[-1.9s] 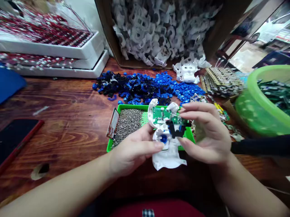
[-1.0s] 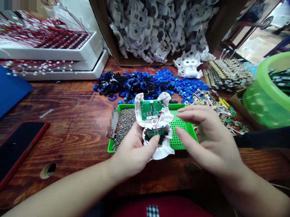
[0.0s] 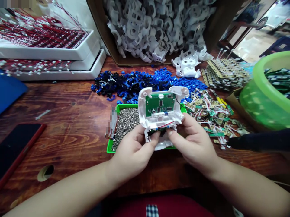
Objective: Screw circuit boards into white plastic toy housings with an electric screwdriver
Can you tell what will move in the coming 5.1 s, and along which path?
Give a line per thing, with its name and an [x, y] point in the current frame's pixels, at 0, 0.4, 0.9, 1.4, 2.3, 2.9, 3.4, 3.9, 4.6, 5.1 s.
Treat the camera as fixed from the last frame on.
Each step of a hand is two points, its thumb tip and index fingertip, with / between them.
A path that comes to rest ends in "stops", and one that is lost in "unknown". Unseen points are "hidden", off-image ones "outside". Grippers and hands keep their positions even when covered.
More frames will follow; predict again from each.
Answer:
white plastic toy housing: [161, 118] [157, 114] [152, 110] [140, 110] [164, 193] [164, 192] [164, 189] [164, 188] [165, 190] [165, 191]
small green circuit board with black mount: [160, 130] [155, 124] [154, 122] [144, 120] [163, 198] [163, 197] [164, 195] [164, 196] [165, 197] [166, 198]
dark electric screwdriver: [265, 142] [265, 142] [265, 142] [257, 107] [246, 61] [238, 61] [258, 112] [251, 169] [254, 186] [239, 187]
left hand: [163, 133]/[165, 122] [160, 129]/[161, 117] [158, 124]/[159, 108] [155, 122]/[153, 110] [176, 209]/[175, 187] [173, 205]/[173, 183] [178, 206]/[172, 181] [176, 205]/[172, 179] [174, 202]/[173, 177] [175, 204]/[172, 175]
right hand: [168, 130]/[167, 129] [163, 134]/[159, 118] [174, 140]/[169, 126] unknown

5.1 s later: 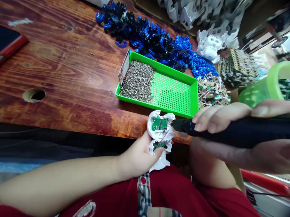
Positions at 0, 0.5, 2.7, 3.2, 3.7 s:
dark electric screwdriver: [240, 131] [273, 68] [242, 175] [242, 178] [276, 62]

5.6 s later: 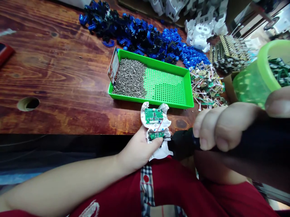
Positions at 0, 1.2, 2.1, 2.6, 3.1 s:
dark electric screwdriver: hidden [284, 11] [268, 11] hidden hidden

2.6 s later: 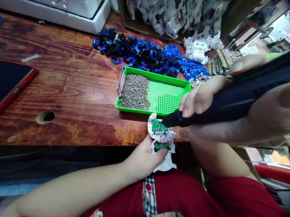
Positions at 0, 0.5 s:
dark electric screwdriver: [236, 98] [218, 98]

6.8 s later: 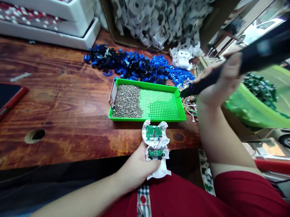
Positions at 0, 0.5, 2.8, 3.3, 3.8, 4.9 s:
white plastic toy housing: [156, 148] [156, 147] [159, 146] [158, 152] [164, 158] [162, 152]
small green circuit board with black mount: [155, 153] [156, 151] [158, 151] [157, 158] [162, 164] hidden
dark electric screwdriver: [242, 61] [226, 41] [204, 166] [237, 139] [253, 126] [253, 126]
left hand: [166, 161]/[162, 141] [165, 154]/[161, 141] [166, 157]/[164, 136] [166, 163]/[162, 143] [169, 166]/[169, 144] [166, 164]/[164, 141]
right hand: [237, 55]/[230, 55] [202, 55]/[198, 58] unknown

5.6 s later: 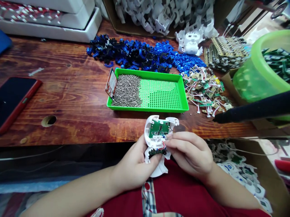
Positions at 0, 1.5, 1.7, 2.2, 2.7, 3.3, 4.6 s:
white plastic toy housing: [159, 145] [161, 142] [163, 137] [229, 153] hidden hidden hidden
green perforated tray of screws: [148, 91] [148, 91] [148, 91] [148, 91] [147, 95] [146, 96] [135, 106]
left hand: [163, 154]/[162, 134] [158, 158]/[163, 140] [158, 153]/[166, 133] [188, 164]/[187, 131] [145, 66]/[146, 69] [150, 72]/[152, 76] unknown
right hand: [171, 148]/[166, 145] [170, 147]/[166, 146] [186, 142]/[192, 121] [222, 147]/[221, 135] [222, 159]/[221, 157] [169, 113]/[165, 110] [168, 64]/[169, 73]

